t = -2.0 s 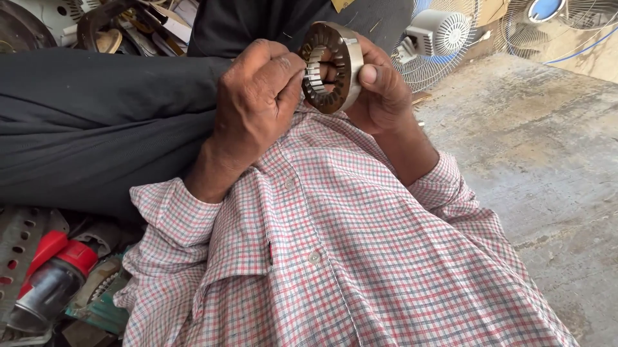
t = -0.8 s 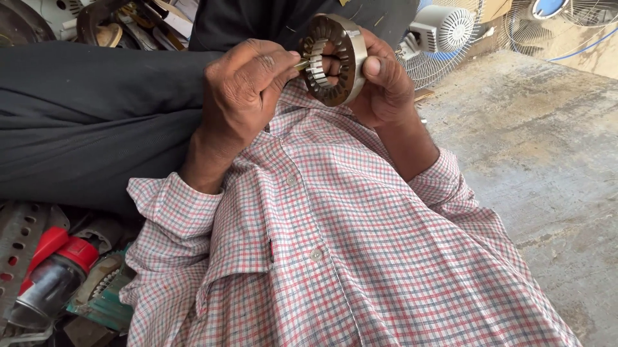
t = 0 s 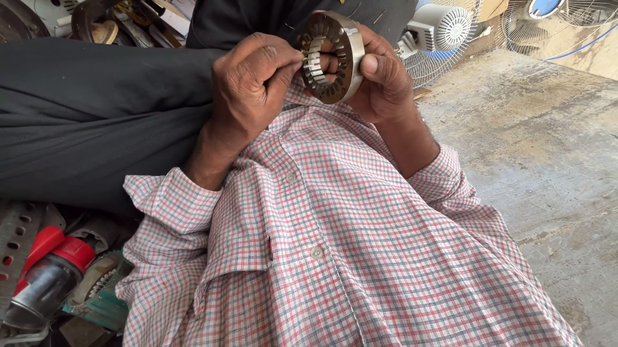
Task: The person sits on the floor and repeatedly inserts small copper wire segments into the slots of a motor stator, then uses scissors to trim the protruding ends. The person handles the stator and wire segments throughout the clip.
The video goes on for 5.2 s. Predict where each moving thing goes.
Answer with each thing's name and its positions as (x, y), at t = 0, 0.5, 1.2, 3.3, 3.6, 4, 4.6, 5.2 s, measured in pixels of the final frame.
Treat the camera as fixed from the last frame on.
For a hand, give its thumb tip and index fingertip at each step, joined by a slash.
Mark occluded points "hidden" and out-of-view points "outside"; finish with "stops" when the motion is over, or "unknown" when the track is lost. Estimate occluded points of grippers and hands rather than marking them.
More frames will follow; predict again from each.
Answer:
round slotted metal motor stator: (331, 57) (313, 42) (345, 47) (381, 24) (373, 34) (351, 43) (359, 44) (356, 48)
scissors with lilac-grey handles: hidden hidden hidden hidden hidden outside (228, 66) (177, 67)
left hand: (298, 57)/(293, 55) (309, 111)/(290, 58) (331, 87)/(336, 61) unknown
right hand: (371, 62)/(329, 41) (340, 55)/(319, 1) (351, 47)/outside (365, 12)/outside (357, 23)/outside (344, 34)/outside (350, 34)/outside (349, 37)/outside

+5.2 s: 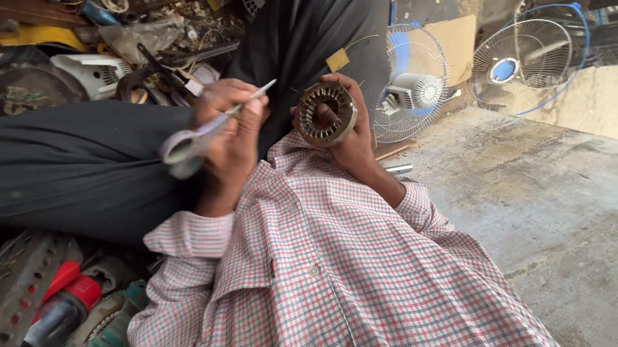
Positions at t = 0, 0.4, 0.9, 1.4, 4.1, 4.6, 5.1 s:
round slotted metal motor stator: (325, 114) (293, 120) (321, 120) (317, 117) (317, 149) stops
scissors with lilac-grey handles: (214, 125) (226, 84) (206, 119) (232, 116) hidden hidden hidden
small yellow insulation paper piece: (338, 60) (338, 60) (338, 60) (338, 60) (338, 60) (326, 61) (316, 84)
left hand: (261, 102)/(253, 99) (289, 86)/(291, 82) (260, 106)/(254, 100) (275, 112)/(272, 107) outside outside (182, 13)/outside
right hand: (320, 107)/(323, 79) (326, 110)/(294, 103) (313, 112)/(299, 91) (310, 108)/(300, 88) (355, 125)/(360, 103) (317, 85)/(325, 51) (319, 75)/(317, 78)

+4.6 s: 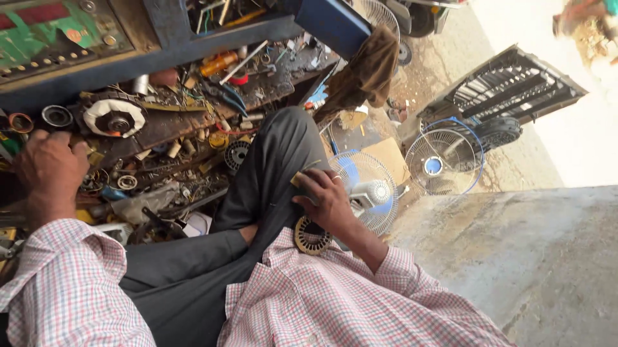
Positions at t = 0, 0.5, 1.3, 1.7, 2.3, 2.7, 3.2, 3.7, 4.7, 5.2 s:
small yellow insulation paper piece: (299, 179) (296, 195) (269, 208) (271, 208) (273, 207) (272, 204) (269, 208) (268, 204) hidden hidden
left hand: (86, 119)/(70, 119) (207, 165)/(206, 157) (266, 214)/(261, 203) (264, 213)/(264, 206) (269, 209)/(268, 206) (271, 209)/(267, 203) (267, 209)/(260, 210) (268, 209)/(266, 206) unknown
right hand: (297, 197)/(297, 173) (296, 188)/(296, 191) (276, 207)/(273, 202) (280, 211)/(275, 204) (282, 208)/(277, 203) (282, 207)/(277, 201) (277, 207)/(274, 205) (278, 203)/(274, 201) outside outside

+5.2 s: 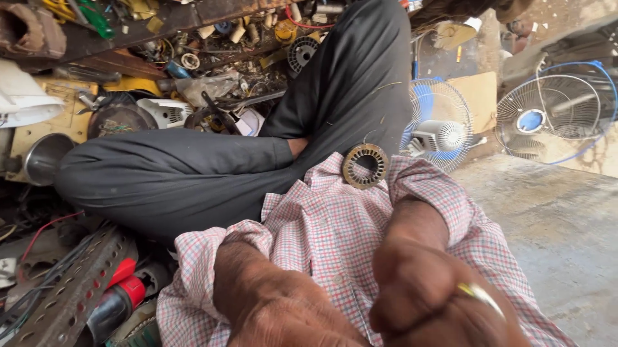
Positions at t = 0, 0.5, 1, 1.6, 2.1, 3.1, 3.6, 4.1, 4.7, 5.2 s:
small yellow insulation paper piece: hidden hidden (295, 144) (302, 148) (304, 143) (304, 145) (309, 149) hidden hidden hidden
right hand: outside (394, 334)/(377, 323) (294, 153)/(291, 141) (308, 150)/(302, 142) (311, 146)/(308, 140) (318, 143)/(312, 143) (319, 146)/(313, 147) outside/(424, 339) outside (430, 291)/(412, 284)

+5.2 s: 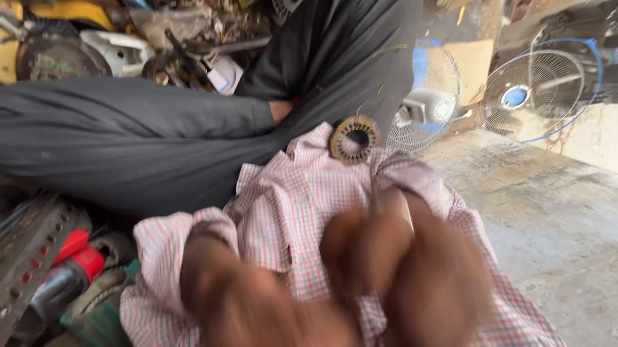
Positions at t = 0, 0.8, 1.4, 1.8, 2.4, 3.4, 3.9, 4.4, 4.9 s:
round slotted metal motor stator: (354, 141) (354, 141) (354, 141) (354, 141) (353, 142) (355, 114) (344, 105) (341, 104) (347, 97)
small yellow insulation paper piece: hidden (304, 109) (309, 113) (311, 117) (313, 122) hidden hidden hidden hidden
left hand: (420, 254)/(429, 248) (297, 112)/(292, 111) (303, 114)/(300, 111) (320, 122)/(318, 105) (311, 121)/(308, 115) (324, 123)/(321, 116) (319, 115)/(316, 108) (320, 111)/(317, 107) (317, 108)/(315, 103)
right hand: (423, 337)/(404, 331) (317, 112)/(316, 108) (314, 124)/(315, 116) (324, 115)/(324, 113) (326, 167)/(349, 113) (375, 134)/(351, 81) (356, 129)/(343, 80) (352, 124)/(340, 80) (361, 112)/(343, 69)

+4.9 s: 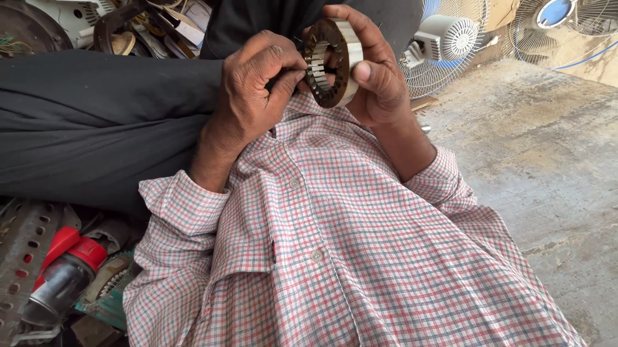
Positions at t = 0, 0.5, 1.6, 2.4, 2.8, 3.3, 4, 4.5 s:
round slotted metal motor stator: (333, 63) (334, 57) (333, 54) (275, 42) (322, 92) (327, 86) (317, 83) (315, 86)
small yellow insulation paper piece: hidden hidden hidden outside (313, 19) (297, 51) (283, 80) (284, 83)
left hand: (305, 67)/(301, 62) (303, 61)/(299, 57) (312, 55)/(308, 47) (219, 14)/outside (310, 11)/(307, 2) (294, 84)/(289, 80) (285, 81)/(277, 62) (280, 83)/(277, 74)
right hand: (358, 70)/(332, 11) (361, 62)/(335, 9) (356, 63)/(336, 7) (336, 40)/(288, 23) (304, 97)/(298, 79) (316, 92)/(304, 55) (305, 85)/(295, 52) (305, 91)/(298, 60)

